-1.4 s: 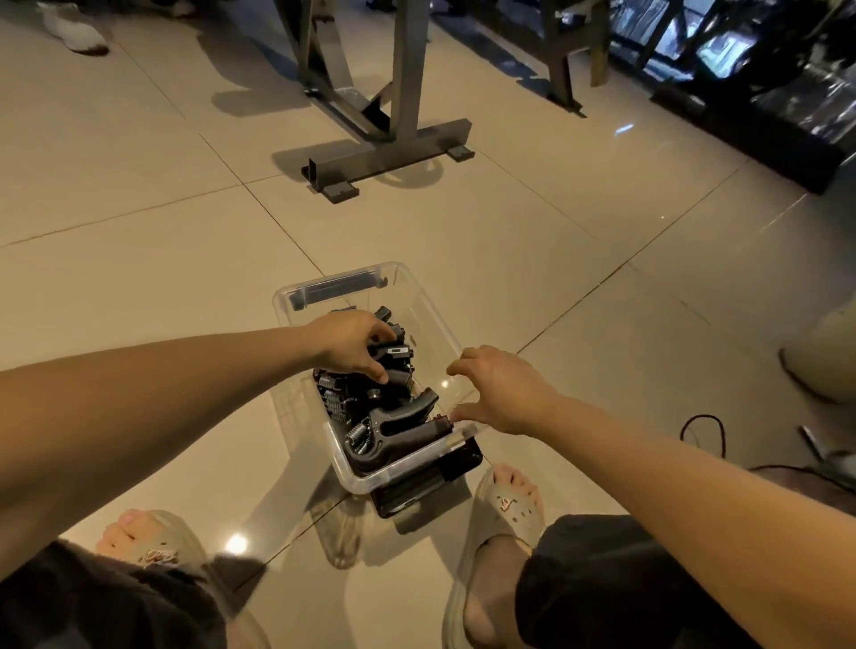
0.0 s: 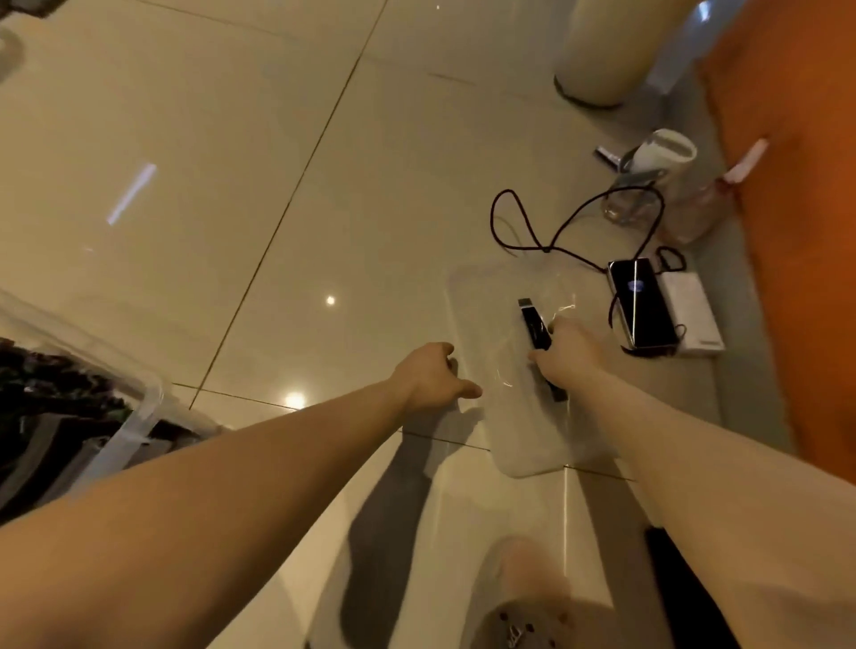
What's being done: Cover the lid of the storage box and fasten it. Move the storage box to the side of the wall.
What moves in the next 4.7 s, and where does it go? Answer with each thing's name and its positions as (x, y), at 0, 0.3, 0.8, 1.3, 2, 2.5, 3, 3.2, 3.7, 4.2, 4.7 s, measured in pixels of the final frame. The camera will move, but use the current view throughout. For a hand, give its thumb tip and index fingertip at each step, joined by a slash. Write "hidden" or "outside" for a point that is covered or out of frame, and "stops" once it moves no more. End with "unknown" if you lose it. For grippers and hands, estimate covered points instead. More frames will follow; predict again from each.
transparent storage box: (74, 415) (74, 415) (74, 415) (74, 415) (74, 415) (74, 415) (56, 461) (57, 467) (73, 471) (68, 483) (74, 485)
clear lid with black handle: (535, 364) (519, 368) (375, 286) (132, 275) outside outside outside outside outside outside outside
left hand: (481, 391)/(456, 361) (476, 386)/(451, 357) (291, 301)/(260, 262) outside outside outside outside outside outside outside outside
right hand: (531, 357)/(546, 343) (516, 348)/(529, 338) (364, 255)/(384, 233) (127, 239)/(137, 220) outside outside outside outside/(7, 318) (33, 355)/(128, 298) (80, 306)/(98, 298) (94, 348)/(137, 320)

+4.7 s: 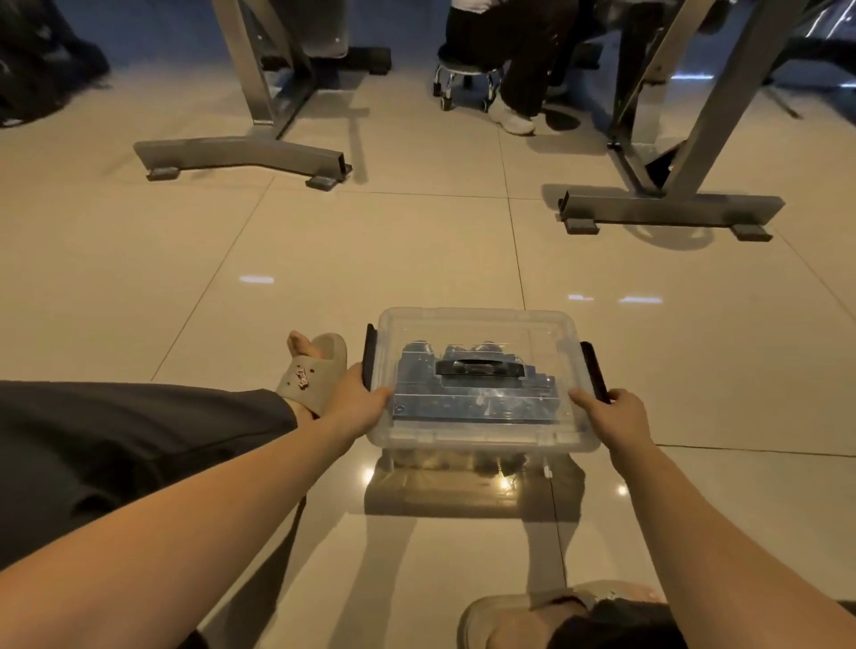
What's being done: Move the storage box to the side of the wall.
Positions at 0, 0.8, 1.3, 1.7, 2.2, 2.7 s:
transparent storage box: (477, 395) (466, 381) (225, 304) outside outside outside
clear lid with black handle: (477, 376) (468, 362) (232, 272) outside outside outside
left hand: (398, 382)/(383, 369) (385, 368)/(375, 351) (123, 318)/(113, 303) outside outside outside
right hand: (569, 390)/(588, 397) (562, 379)/(565, 366) (336, 245)/(341, 231) (41, 238)/(49, 218) outside outside

